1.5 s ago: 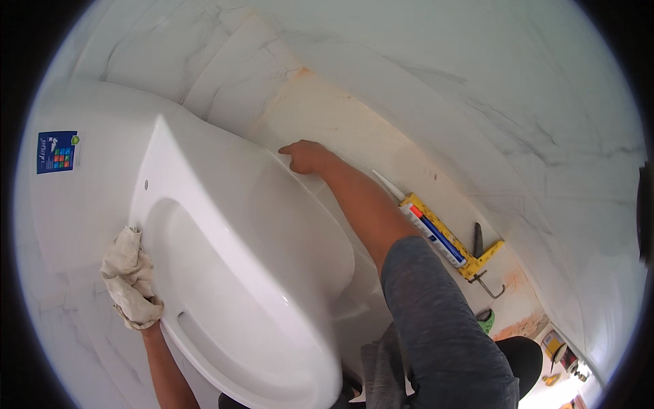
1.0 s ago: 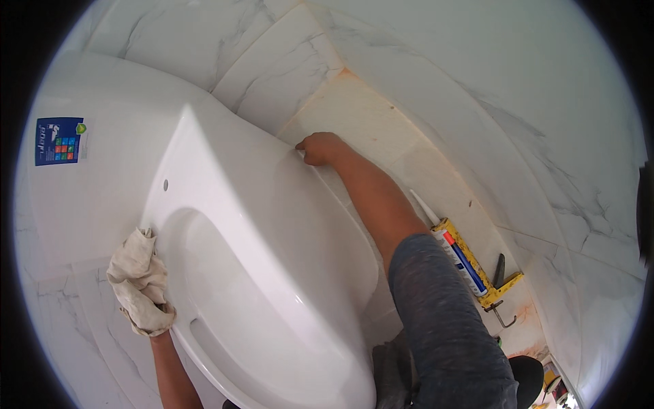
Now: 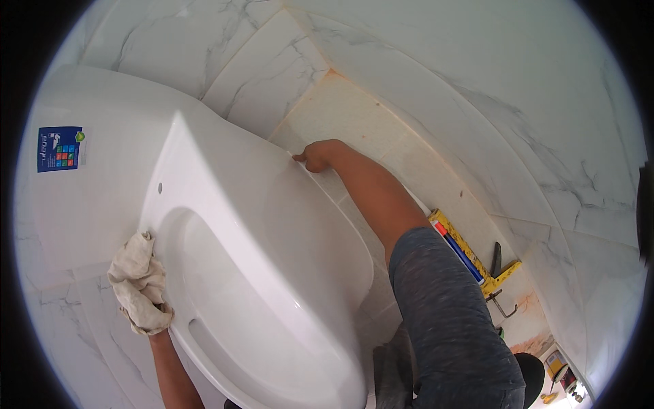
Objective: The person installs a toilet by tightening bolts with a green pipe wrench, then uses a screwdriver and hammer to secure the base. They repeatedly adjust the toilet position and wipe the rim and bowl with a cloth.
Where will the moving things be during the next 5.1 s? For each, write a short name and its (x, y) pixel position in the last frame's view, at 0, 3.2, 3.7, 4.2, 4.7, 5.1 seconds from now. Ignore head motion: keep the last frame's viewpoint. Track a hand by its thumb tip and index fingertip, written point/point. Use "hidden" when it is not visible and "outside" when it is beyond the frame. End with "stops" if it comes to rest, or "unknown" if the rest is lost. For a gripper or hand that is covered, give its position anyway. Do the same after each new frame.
dirty off-white cloth: (140, 284) hidden hidden (131, 227) (135, 264) (140, 287)
right hand: (314, 166)/(294, 158) (360, 304)/(374, 273) (334, 316)/(359, 291) (330, 320)/(352, 291) (389, 267)/(377, 263) (343, 189)/(327, 178)

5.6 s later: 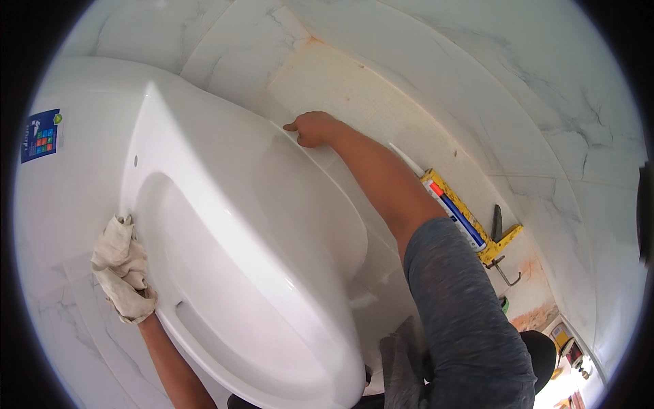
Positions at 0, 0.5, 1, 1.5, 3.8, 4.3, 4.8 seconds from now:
right hand: (302, 141)/(287, 130) (290, 132)/(274, 121) (308, 142)/(281, 130) (322, 156)/(295, 142) (327, 283)/(330, 286) (315, 293)/(317, 295) (354, 313)/(350, 314)

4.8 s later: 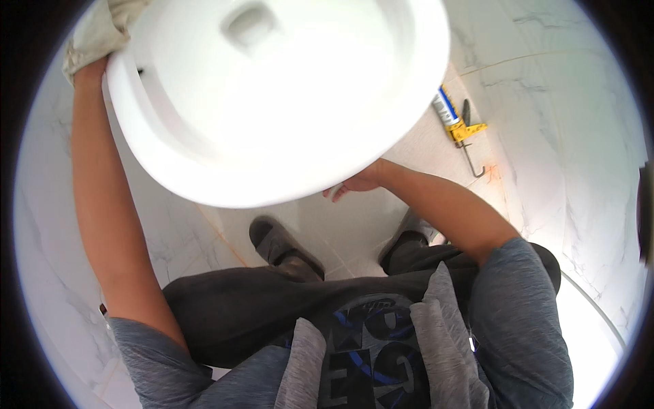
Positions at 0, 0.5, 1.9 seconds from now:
right hand: (322, 170)/(313, 179) (560, 143)/outside unknown

